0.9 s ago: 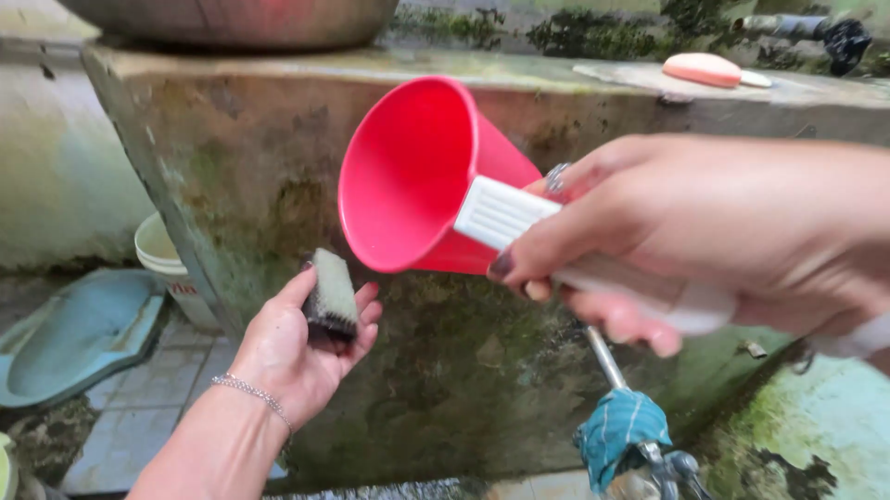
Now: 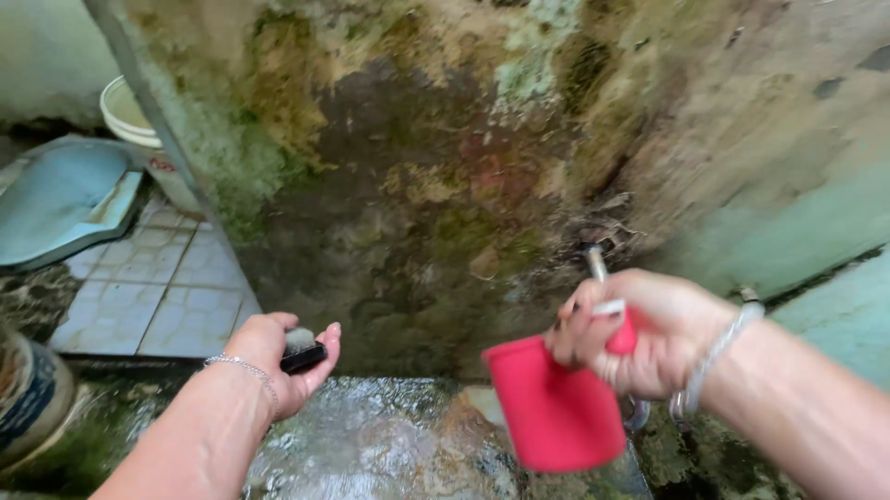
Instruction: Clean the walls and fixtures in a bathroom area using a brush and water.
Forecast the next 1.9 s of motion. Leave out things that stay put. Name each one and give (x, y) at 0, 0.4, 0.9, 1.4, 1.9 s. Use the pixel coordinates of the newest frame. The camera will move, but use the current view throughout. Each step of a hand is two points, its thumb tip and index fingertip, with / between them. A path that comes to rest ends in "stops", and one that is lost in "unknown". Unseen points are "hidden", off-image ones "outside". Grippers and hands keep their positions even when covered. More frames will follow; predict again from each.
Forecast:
red plastic water dipper: (553, 400) (522, 285) (508, 374) (455, 349) (555, 401)
black scrub brush with pale bristles: (300, 350) (291, 379) (286, 388) (249, 414) (311, 399)
left hand: (289, 319)/(304, 340) (264, 353)/(295, 364) (256, 362)/(282, 370) (218, 397)/(244, 391) (287, 369)/(306, 374)
right hand: (573, 300)/(567, 313) (593, 220)/(565, 247) (512, 281)/(517, 293) (520, 280)/(491, 300) (514, 318)/(523, 320)

